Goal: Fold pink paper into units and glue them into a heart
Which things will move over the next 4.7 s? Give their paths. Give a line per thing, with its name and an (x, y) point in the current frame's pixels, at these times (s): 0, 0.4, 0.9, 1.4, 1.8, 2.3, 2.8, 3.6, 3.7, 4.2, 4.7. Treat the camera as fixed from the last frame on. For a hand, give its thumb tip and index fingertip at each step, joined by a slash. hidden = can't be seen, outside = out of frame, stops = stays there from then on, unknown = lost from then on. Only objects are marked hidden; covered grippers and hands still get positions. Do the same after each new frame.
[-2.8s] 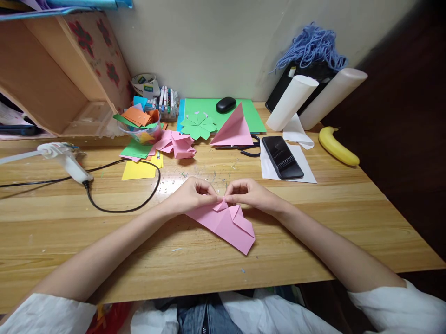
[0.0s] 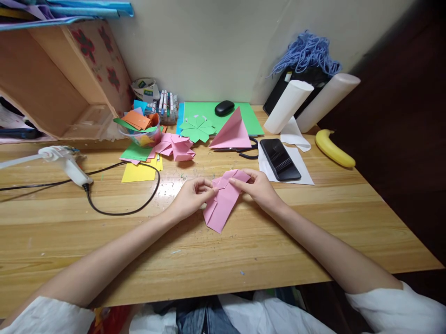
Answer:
pink folded origami unit: (224, 199) (223, 206) (220, 211) (218, 209) (217, 205) (214, 206) (212, 206) (214, 210) (214, 210) (211, 206) (213, 216)
left hand: (220, 190)/(217, 191) (220, 188)/(219, 198) (216, 183)/(217, 194) (219, 188)/(222, 194) (218, 188)/(222, 186) (216, 187)/(220, 186) (216, 188)/(219, 184) (221, 196)/(224, 185) (221, 196)/(223, 185) (216, 191)/(218, 178) (222, 202)/(228, 187)
right hand: (230, 181)/(228, 179) (229, 186)/(222, 181) (228, 195)/(215, 186) (228, 196)/(212, 185) (231, 197)/(215, 182) (230, 198)/(214, 192) (229, 201)/(214, 194) (222, 191)/(224, 194) (223, 192)/(226, 194) (231, 194)/(238, 196) (220, 193)/(222, 200)

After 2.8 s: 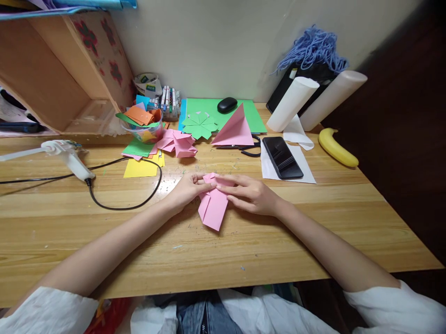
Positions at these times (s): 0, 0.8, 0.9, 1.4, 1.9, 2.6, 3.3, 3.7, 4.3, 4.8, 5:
pink folded origami unit: (214, 202) (216, 206) (215, 206) (213, 202) (215, 212) (215, 216) (214, 202) (231, 199) (220, 179) (218, 187) (219, 188)
left hand: (218, 185)/(221, 181) (223, 193)/(226, 182) (223, 193)/(225, 182) (218, 188)/(220, 175) (224, 199)/(230, 184) (224, 200)/(230, 183) (219, 189)/(219, 175) (222, 200)/(224, 194) (221, 188)/(217, 175) (221, 187)/(224, 185) (221, 187)/(223, 188)
right hand: (231, 198)/(217, 191) (224, 188)/(226, 191) (225, 189)/(227, 191) (233, 191)/(239, 193) (222, 190)/(224, 196) (221, 191)/(222, 196) (225, 190)/(229, 194) (228, 179)/(229, 187) (230, 177)/(224, 178) (231, 184)/(216, 171) (231, 185)/(216, 171)

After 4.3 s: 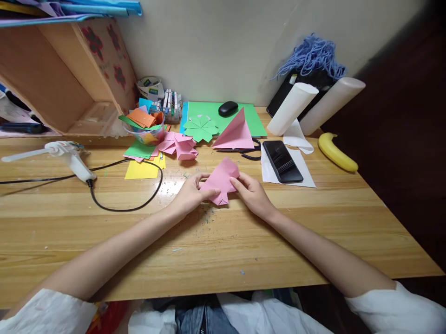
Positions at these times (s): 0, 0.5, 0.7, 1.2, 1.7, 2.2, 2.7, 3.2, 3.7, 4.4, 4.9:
pink folded origami unit: (221, 182) (219, 190) (219, 191) (219, 192) (220, 190) (220, 191) (220, 192) (221, 198) (219, 198) (218, 199) (220, 203)
left hand: (222, 191)/(218, 178) (222, 190)/(224, 188) (222, 190)/(224, 191) (223, 189)/(224, 193) (221, 189)/(223, 192) (221, 189)/(222, 194) (220, 191)/(217, 199) (221, 194)/(215, 204) stops
right hand: (231, 181)/(225, 181) (232, 187)/(217, 174) (231, 188)/(217, 174) (231, 188)/(218, 174) (232, 185)/(223, 174) (228, 186)/(226, 189) (229, 186)/(229, 192) (226, 190)/(229, 195) (226, 187)/(231, 197) (226, 188)/(227, 192) (226, 187)/(229, 189)

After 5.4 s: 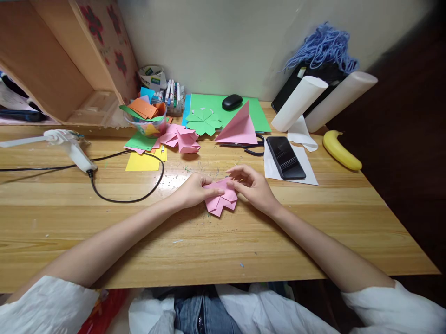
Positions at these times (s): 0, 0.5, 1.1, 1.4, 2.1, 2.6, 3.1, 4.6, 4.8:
pink folded origami unit: (221, 198) (221, 202) (219, 202) (219, 202) (219, 198) (219, 196) (220, 203) (190, 149) (194, 153)
left hand: (225, 191)/(212, 198) (226, 196)/(213, 201) (225, 194)/(213, 201) (225, 195)/(212, 201) (226, 192)/(209, 197) (223, 191)/(214, 196) (225, 198)/(211, 201) (196, 162)/(184, 145) (198, 166)/(191, 149)
right hand: (229, 183)/(228, 176) (225, 188)/(223, 188) (225, 188)/(221, 180) (225, 191)/(231, 196) (221, 201)/(219, 193) (226, 201)/(218, 187) (224, 194)/(232, 199) (236, 166)/(228, 160) (227, 158)/(224, 147)

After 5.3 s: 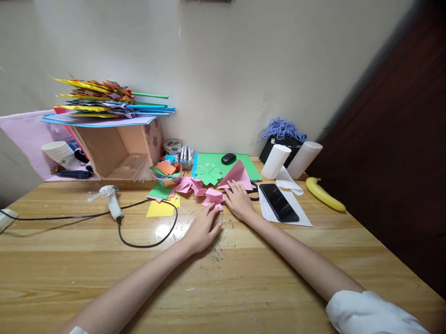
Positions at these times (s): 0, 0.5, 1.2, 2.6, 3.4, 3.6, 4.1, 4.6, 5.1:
pink creased paper sheet: (236, 176) (235, 192) (234, 221) (233, 217) (233, 218) (233, 219) (233, 219) (233, 219) (235, 235)
left hand: (221, 224)/(223, 210) (224, 223)/(217, 196) (222, 222)/(223, 215) (225, 222)/(221, 216) (222, 218)/(218, 227) (222, 218)/(219, 226) (220, 216)/(215, 227) (219, 215)/(213, 227) (228, 236)/(223, 240)
right hand: (224, 196)/(224, 189) (236, 222)/(224, 208) (254, 224)/(246, 223) (248, 215)/(251, 215) (250, 213)/(254, 216) (249, 215)/(254, 210) (250, 214)/(252, 212) (250, 214)/(252, 212) (247, 222)/(253, 220)

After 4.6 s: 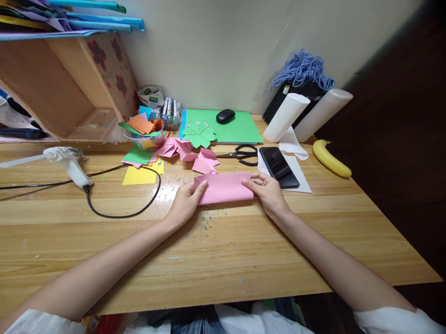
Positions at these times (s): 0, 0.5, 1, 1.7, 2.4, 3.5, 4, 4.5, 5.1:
pink creased paper sheet: (224, 187) (225, 206) (221, 199) (224, 199) (223, 198) (225, 191) (225, 186) stops
left hand: (207, 184)/(199, 196) (216, 207)/(210, 211) (215, 192)/(208, 204) (217, 192)/(214, 204) (217, 191)/(213, 202) (221, 196)/(220, 202) (216, 192)/(215, 198) stops
right hand: (244, 182)/(247, 179) (240, 190)/(247, 187) (232, 190)/(227, 187) (223, 198)/(223, 205) (233, 187)/(232, 196) (229, 189)/(230, 197) (219, 201)/(221, 201) (219, 202)/(218, 208) (222, 198)/(225, 211)

